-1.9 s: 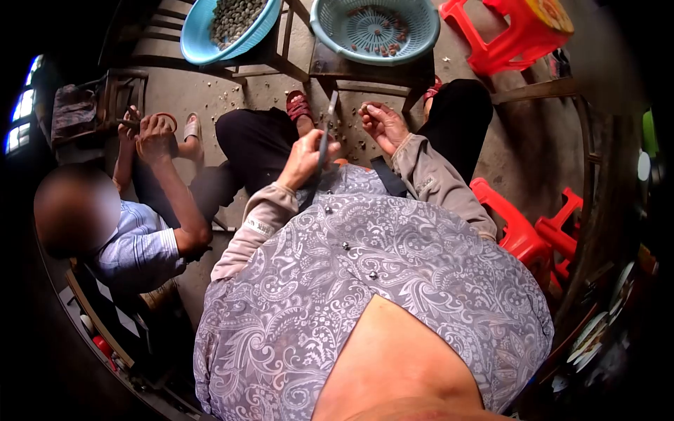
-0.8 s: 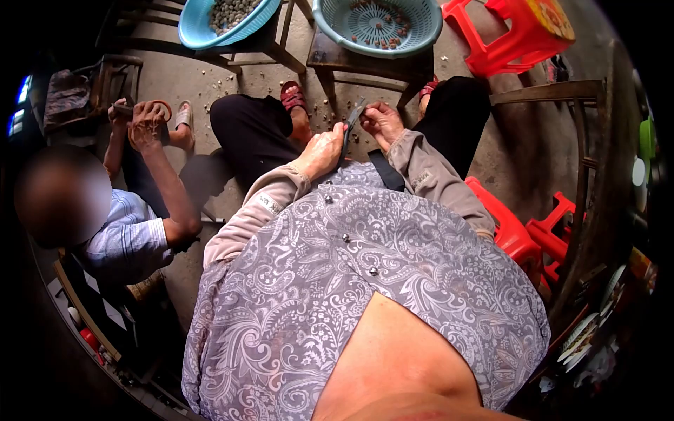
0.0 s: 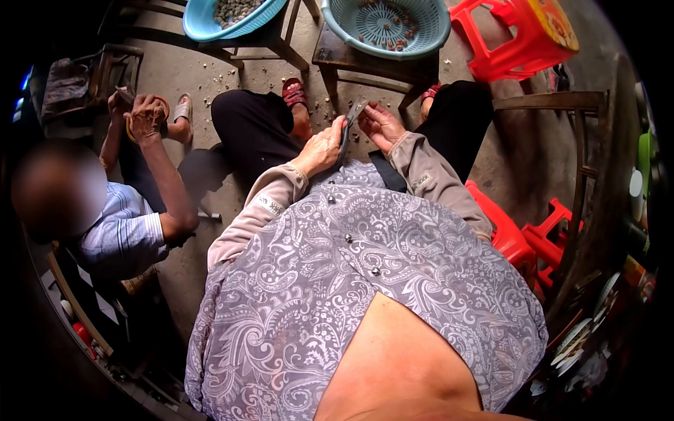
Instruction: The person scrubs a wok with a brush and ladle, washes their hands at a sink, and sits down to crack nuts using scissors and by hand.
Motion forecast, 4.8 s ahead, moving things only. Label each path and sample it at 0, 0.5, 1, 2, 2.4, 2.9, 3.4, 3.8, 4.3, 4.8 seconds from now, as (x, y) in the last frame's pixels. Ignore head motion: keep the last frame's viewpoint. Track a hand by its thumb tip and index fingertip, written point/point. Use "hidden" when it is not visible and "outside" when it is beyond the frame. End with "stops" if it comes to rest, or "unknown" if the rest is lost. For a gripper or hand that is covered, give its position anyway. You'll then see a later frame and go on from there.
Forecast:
dark-handled scissors: (349, 123) (348, 126) (340, 131) (347, 124) (349, 126) (338, 128) (351, 124) (350, 127) (321, 114) (332, 48)
left hand: (343, 140)/(342, 117) (341, 148)/(341, 126) (340, 147)/(341, 135) (338, 140)/(339, 121) (343, 145)/(342, 128) (343, 145)/(342, 125) (344, 141)/(341, 118) (344, 146)/(343, 130) (335, 126)/(325, 117) (336, 57)/(327, 43)

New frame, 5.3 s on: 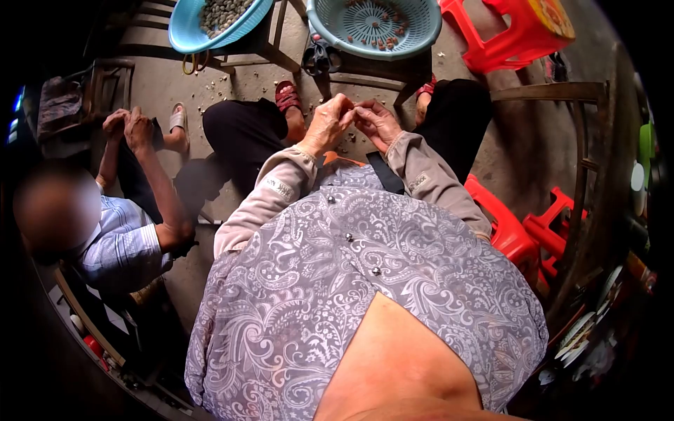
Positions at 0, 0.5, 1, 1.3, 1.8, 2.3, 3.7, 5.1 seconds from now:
left hand: (355, 112)/(349, 105) (352, 121)/(348, 116) (344, 109)/(341, 109) (351, 118)/(345, 116) (353, 127)/(346, 122) (344, 119)/(344, 119) (339, 116)/(340, 112) (349, 121)/(349, 117)
right hand: (361, 109)/(360, 106) (356, 117)/(356, 115) (360, 110)/(357, 108) (357, 113)/(355, 109) (353, 120)/(353, 118) stops

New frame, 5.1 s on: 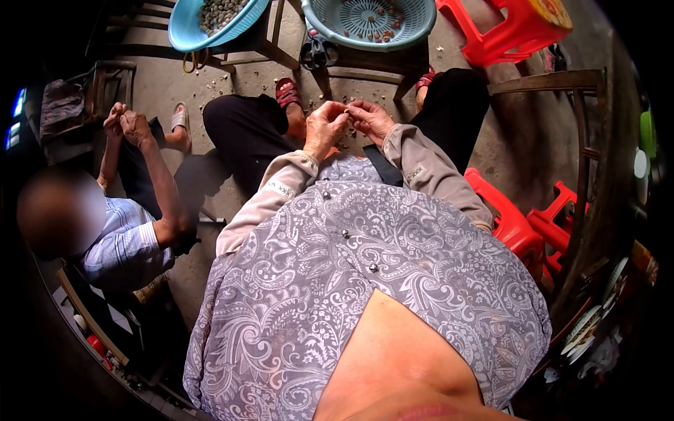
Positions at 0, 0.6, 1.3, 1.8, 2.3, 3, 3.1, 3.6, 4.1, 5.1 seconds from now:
dark-handled scissors: (317, 48) (317, 48) (317, 48) (317, 48) (317, 48) (317, 48) (317, 48) (320, 46) (327, 129) (340, 130)
small brown nut: hidden hidden hidden hidden (197, 10) (292, 53) (305, 61) (365, 102) (353, 106) (348, 109)
left hand: (347, 113)/(346, 110) (333, 119)/(326, 108) (205, 29)/(209, 19) (224, 6)/outside (197, 14)/(202, 13) (322, 72)/(321, 58) (317, 60)/(310, 47) (323, 57)/(304, 43) (337, 151)/(330, 135) (339, 147)/(336, 132)
right hand: (352, 107)/(349, 107) (359, 103)/(350, 102) (365, 65)/(372, 60) (359, 133)/(356, 124) (356, 122)/(352, 115) (364, 104)/(365, 102) (363, 108)/(365, 105) (372, 99)/(371, 96) (363, 103)/(359, 102) (350, 109)/(350, 108)

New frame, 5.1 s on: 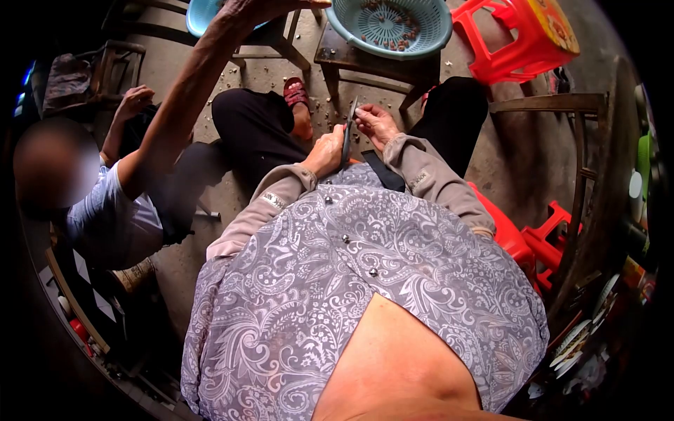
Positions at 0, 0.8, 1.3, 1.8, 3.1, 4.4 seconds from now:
dark-handled scissors: (350, 126) (349, 125) (346, 127) (350, 122) (351, 130) (337, 48)
left hand: (346, 144)/(344, 130) (347, 144)/(344, 118) (346, 145)/(346, 133) (345, 140)/(343, 118) (345, 147)/(345, 122) (339, 59)/(341, 50)
right hand: (359, 110)/(359, 109) (364, 107)/(361, 106) (363, 108)/(359, 109) (369, 104)/(366, 104) (366, 111)/(366, 109) (377, 101)/(374, 97)

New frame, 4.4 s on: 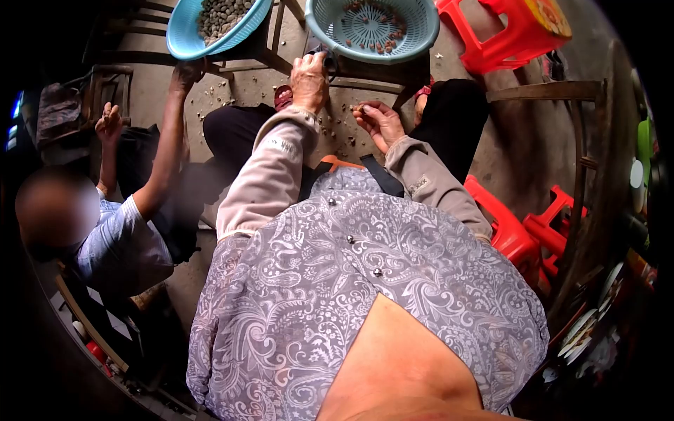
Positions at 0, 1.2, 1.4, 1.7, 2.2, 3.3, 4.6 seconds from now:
small brown nut: (358, 108) (349, 116) stops
left hand: (325, 68)/(325, 57) (346, 115)/(346, 119) (347, 116)/(346, 120) stops
right hand: (368, 107)/(364, 104) (355, 116)/(350, 113) stops

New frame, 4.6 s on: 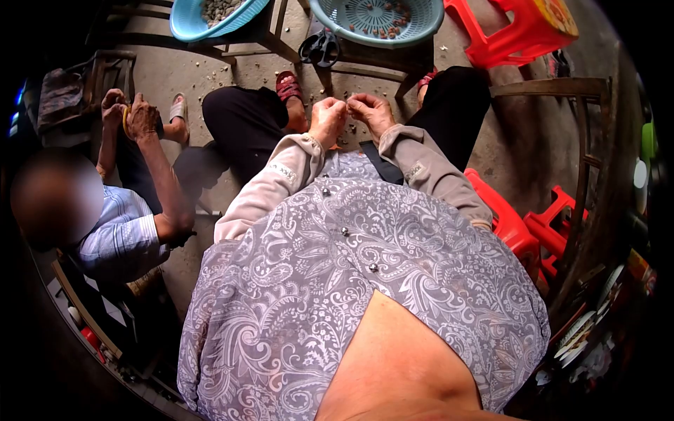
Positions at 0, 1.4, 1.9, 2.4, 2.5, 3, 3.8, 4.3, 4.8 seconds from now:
dark-handled scissors: (322, 43) (322, 43) (322, 43) (322, 43) (322, 43) (322, 43) (327, 42) (319, 93) (344, 108)
left hand: (346, 103)/(345, 109) (330, 96)/(340, 92) outside outside outside outside (326, 54)/(319, 34) (330, 110)/(325, 99) (337, 123)/(332, 104)
right hand: (352, 102)/(350, 100) (367, 95)/(367, 95) (355, 114)/(360, 104) (352, 112)/(352, 106) (353, 110)/(354, 104) (351, 100)/(350, 98) (370, 90)/(373, 82) (371, 87)/(368, 80) (359, 97)/(359, 90)

